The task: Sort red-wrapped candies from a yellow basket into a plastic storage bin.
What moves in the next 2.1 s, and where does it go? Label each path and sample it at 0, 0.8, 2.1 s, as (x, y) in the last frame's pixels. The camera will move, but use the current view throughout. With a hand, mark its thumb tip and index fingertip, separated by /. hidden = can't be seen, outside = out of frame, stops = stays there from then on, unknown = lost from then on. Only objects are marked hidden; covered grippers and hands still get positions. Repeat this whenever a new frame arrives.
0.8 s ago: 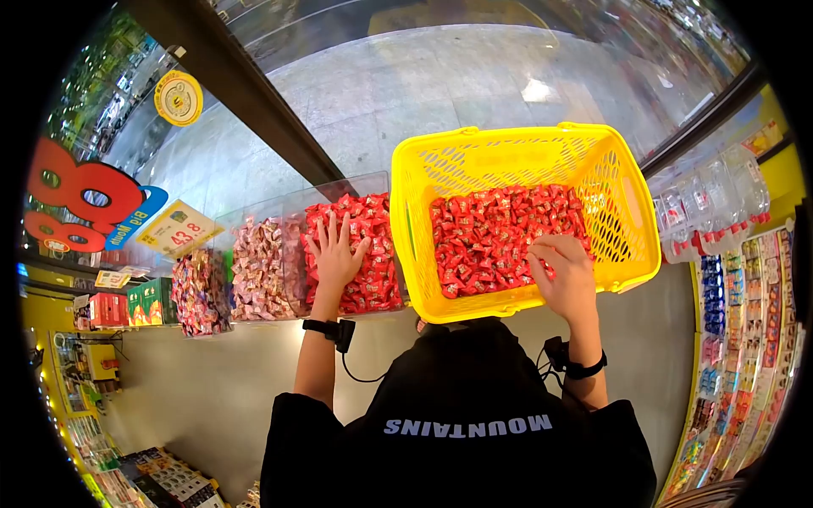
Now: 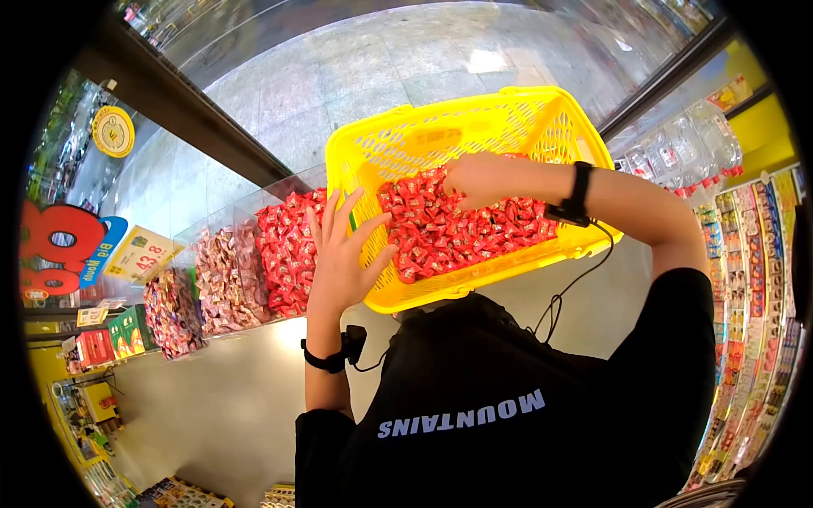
red-wrapped candy: (451, 192) (387, 240) hidden
left hand: (386, 249)/(385, 219) (391, 265)/(386, 241) (308, 261)/(294, 250)
right hand: (463, 211)/(455, 197) (395, 272)/(400, 263) (465, 217)/(464, 207)

